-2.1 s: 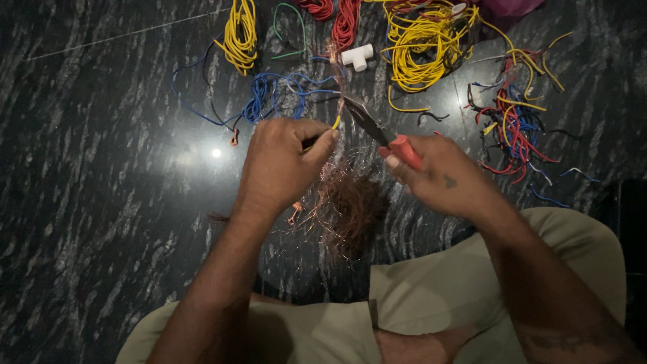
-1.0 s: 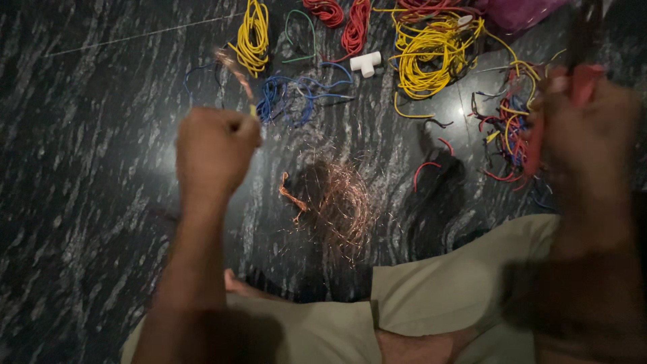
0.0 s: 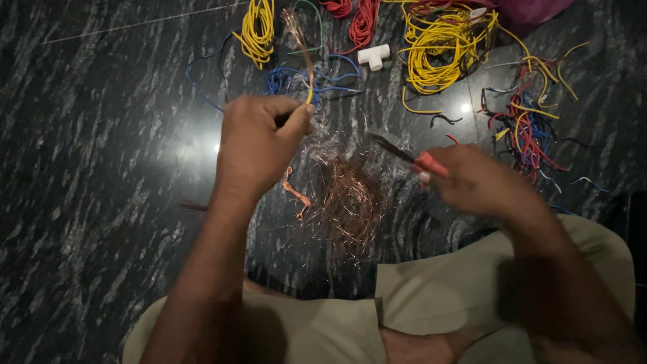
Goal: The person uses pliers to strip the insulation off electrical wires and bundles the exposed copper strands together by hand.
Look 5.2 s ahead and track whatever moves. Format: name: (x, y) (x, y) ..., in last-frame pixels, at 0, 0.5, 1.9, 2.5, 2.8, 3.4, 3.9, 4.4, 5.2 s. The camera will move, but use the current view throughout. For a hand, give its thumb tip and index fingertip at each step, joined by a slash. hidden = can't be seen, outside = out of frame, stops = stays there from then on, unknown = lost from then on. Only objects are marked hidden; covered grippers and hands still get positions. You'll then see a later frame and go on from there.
red-handled pliers: (417, 163) (403, 149) (443, 105) (456, 120) (416, 158) (417, 156) (411, 143) stops
short yellow wire with exposed copper strands: (309, 96) (352, 124) (377, 137) (240, 82) (244, 70) (294, 80) (341, 111) (355, 121) (357, 122)
left hand: (306, 108)/(307, 118) (348, 133)/(339, 143) (369, 152)/(357, 164) (237, 97)/(248, 104) (245, 79)/(257, 89) (288, 91)/(297, 108) (338, 122)/(334, 128) (353, 135)/(341, 143) (354, 135)/(348, 137)
right hand: (428, 177)/(417, 170) (397, 166)/(398, 162) (434, 120)/(437, 138) (445, 136)/(440, 140) (417, 177)/(420, 177) (429, 178)/(425, 178) (408, 162)/(401, 160) (402, 164)/(397, 160) (400, 159)/(395, 163)

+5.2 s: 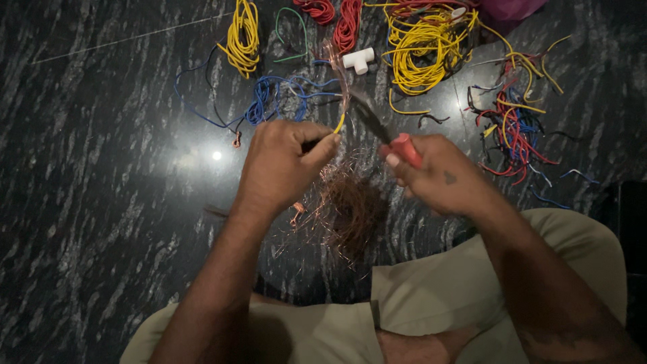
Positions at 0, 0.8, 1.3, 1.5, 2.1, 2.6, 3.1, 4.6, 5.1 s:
red-handled pliers: (393, 144) (462, 119) (395, 167) (404, 157) (394, 146) (447, 101) (506, 92) (394, 145) (393, 145)
short yellow wire with exposed copper strands: (340, 124) (255, 103) (289, 99) (305, 105) (338, 129) (342, 144) (241, 105) (335, 130) (339, 130)
left hand: (337, 137)/(332, 140) (255, 117)/(261, 129) (284, 112)/(286, 121) (299, 119)/(295, 130) (331, 143)/(322, 149) (335, 154)/(323, 161) (243, 124)/(244, 132) (330, 145)/(326, 144) (332, 145)/(329, 144)
right hand: (386, 158)/(383, 162) (453, 132)/(454, 153) (411, 184)/(405, 174) (405, 173)/(401, 167) (391, 169)/(389, 156) (432, 109)/(438, 129) (479, 111)/(482, 115) (389, 164)/(401, 161) (387, 163)/(393, 157)

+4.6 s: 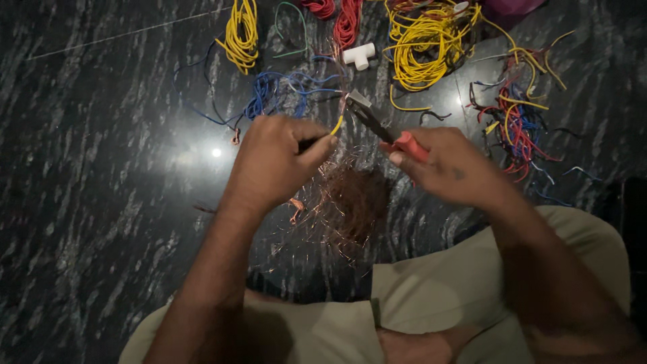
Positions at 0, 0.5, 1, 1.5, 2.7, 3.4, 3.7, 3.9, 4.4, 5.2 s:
red-handled pliers: (395, 142) (395, 141) (399, 137) (413, 121) (595, 60) (407, 153) (405, 158) (418, 148) (416, 122) (400, 136)
short yellow wire with exposed copper strands: (337, 126) (340, 126) (344, 121) (354, 127) (219, 83) (258, 73) (284, 89) (290, 95) (329, 130) (340, 150)
left hand: (331, 142)/(327, 140) (333, 142)/(330, 140) (342, 137)/(333, 143) (350, 140)/(339, 150) (220, 104)/(227, 119) (255, 89)/(266, 96) (278, 106)/(283, 116) (286, 115)/(291, 124) (322, 149)/(319, 147) (329, 165)/(330, 160)
right hand: (390, 161)/(403, 158) (388, 159)/(395, 154) (392, 155)/(399, 152) (407, 137)/(408, 135) (566, 61)/(561, 67) (409, 170)/(418, 165) (429, 173)/(420, 164) (434, 159)/(431, 154) (418, 144)/(402, 138) (401, 156)/(382, 154)

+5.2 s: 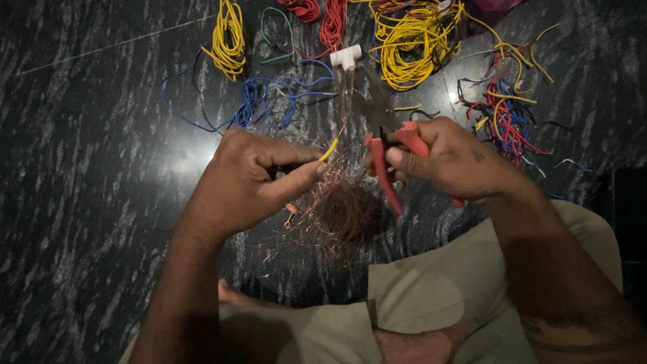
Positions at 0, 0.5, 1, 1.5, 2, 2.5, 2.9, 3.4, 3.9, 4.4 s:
red-handled pliers: (390, 135) (432, 102) (414, 148) (387, 210) (380, 225) (353, 318) (398, 262) (379, 146) (392, 147) (538, 64)
short yellow wire with exposed copper strands: (330, 152) (312, 146) (257, 99) (281, 108) (287, 118) (298, 123) (301, 121) (324, 145) (319, 144) (240, 125)
left hand: (319, 167)/(321, 163) (300, 165)/(300, 169) (254, 120)/(261, 118) (276, 130)/(281, 131) (282, 139)/(283, 137) (295, 145)/(295, 141) (293, 142)/(295, 139) (313, 162)/(311, 164) (310, 163)/(308, 164) (242, 143)/(243, 141)
right hand: (392, 156)/(373, 154) (419, 106)/(407, 121) (407, 172)/(409, 174) (411, 224)/(394, 221) (400, 246)/(387, 241) (391, 329)/(374, 326) (415, 288)/(415, 290) (382, 173)/(370, 172) (383, 163)/(400, 178) (513, 63)/(505, 81)

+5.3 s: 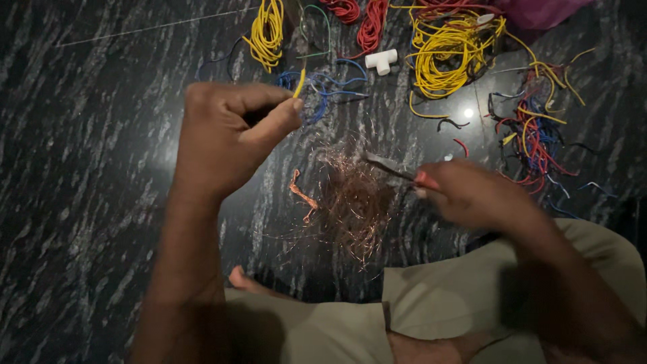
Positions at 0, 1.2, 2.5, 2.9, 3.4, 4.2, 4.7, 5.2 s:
red-handled pliers: (416, 180) (426, 155) (599, 79) (613, 66) (479, 146) (414, 159) (412, 153) (426, 141)
short yellow wire with exposed copper strands: (300, 85) (357, 145) (306, 129) (215, 81) (173, 45) (231, 51) (258, 63) (333, 114)
left hand: (297, 103)/(293, 105) (345, 159)/(341, 160) (291, 147)/(281, 164) (218, 104)/(216, 112) (178, 60)/(190, 73) (229, 69)/(232, 81) (254, 74)/(257, 84) (324, 127)/(319, 131)
right hand: (422, 194)/(425, 191) (412, 171)/(445, 181) (572, 70)/(564, 96) (586, 53)/(581, 75) (466, 160)/(473, 166) (434, 177)/(428, 162) (436, 172)/(421, 157) (417, 161)/(415, 143)

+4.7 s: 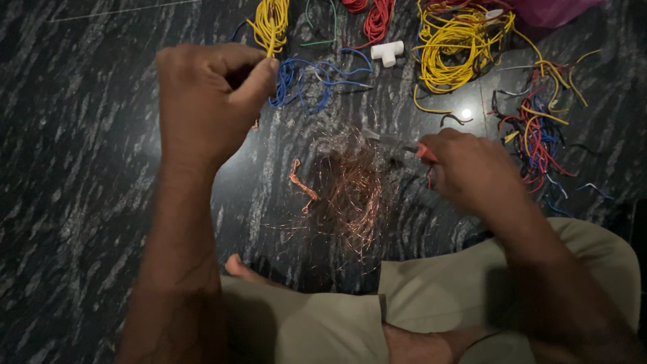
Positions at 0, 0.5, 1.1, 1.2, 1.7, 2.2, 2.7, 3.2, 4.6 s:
red-handled pliers: (417, 149) (432, 137) (432, 140) (435, 139) (530, 95) (490, 144) (417, 169) (433, 161) (540, 94)
short yellow wire with exposed copper strands: (271, 47) (344, 103) (367, 119) (371, 119) (348, 138) (274, 79) (301, 84) (329, 106) (341, 135)
left hand: (267, 57)/(269, 68) (334, 115)/(328, 120) (354, 135)/(347, 132) (358, 137)/(348, 134) (338, 152)/(328, 153) (265, 101)/(262, 101) (292, 103)/(288, 99) (320, 119)/(316, 117) (328, 153)/(312, 157)
right hand: (440, 169)/(425, 153) (422, 156)/(420, 139) (419, 153)/(434, 167) (419, 150)/(435, 163) (513, 89)/(506, 111) (472, 167)/(471, 176) (432, 183)/(430, 177) (433, 175)/(435, 174) (514, 94)/(513, 127)

